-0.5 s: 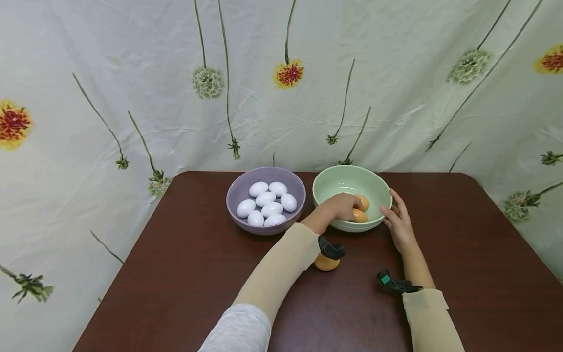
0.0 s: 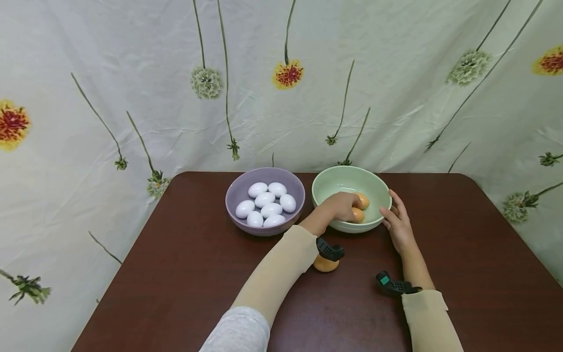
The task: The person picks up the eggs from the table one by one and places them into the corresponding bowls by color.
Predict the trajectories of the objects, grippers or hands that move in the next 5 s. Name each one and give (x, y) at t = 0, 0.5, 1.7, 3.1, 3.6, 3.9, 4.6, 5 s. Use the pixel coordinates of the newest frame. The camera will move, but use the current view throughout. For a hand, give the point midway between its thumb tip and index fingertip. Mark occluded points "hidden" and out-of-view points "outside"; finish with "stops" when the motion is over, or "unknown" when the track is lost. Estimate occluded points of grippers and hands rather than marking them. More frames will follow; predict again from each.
brown egg: (298, 260) (298, 260) (298, 260) (298, 260) (298, 260) (297, 260) (286, 260) (283, 260)
left hand: (348, 211) (351, 203) (335, 216) (302, 245) (298, 250) (296, 255) (286, 263) (283, 261)

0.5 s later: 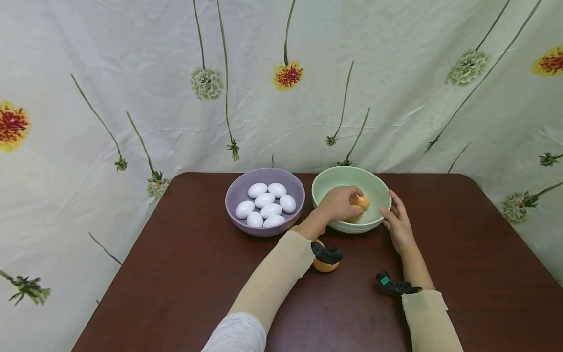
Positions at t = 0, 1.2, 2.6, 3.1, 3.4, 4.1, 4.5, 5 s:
brown egg: (298, 260) (298, 260) (298, 260) (298, 260) (297, 260) (286, 261) (283, 260) (279, 253)
left hand: (351, 203) (335, 217) (302, 245) (298, 250) (295, 255) (286, 263) (283, 262) (281, 253)

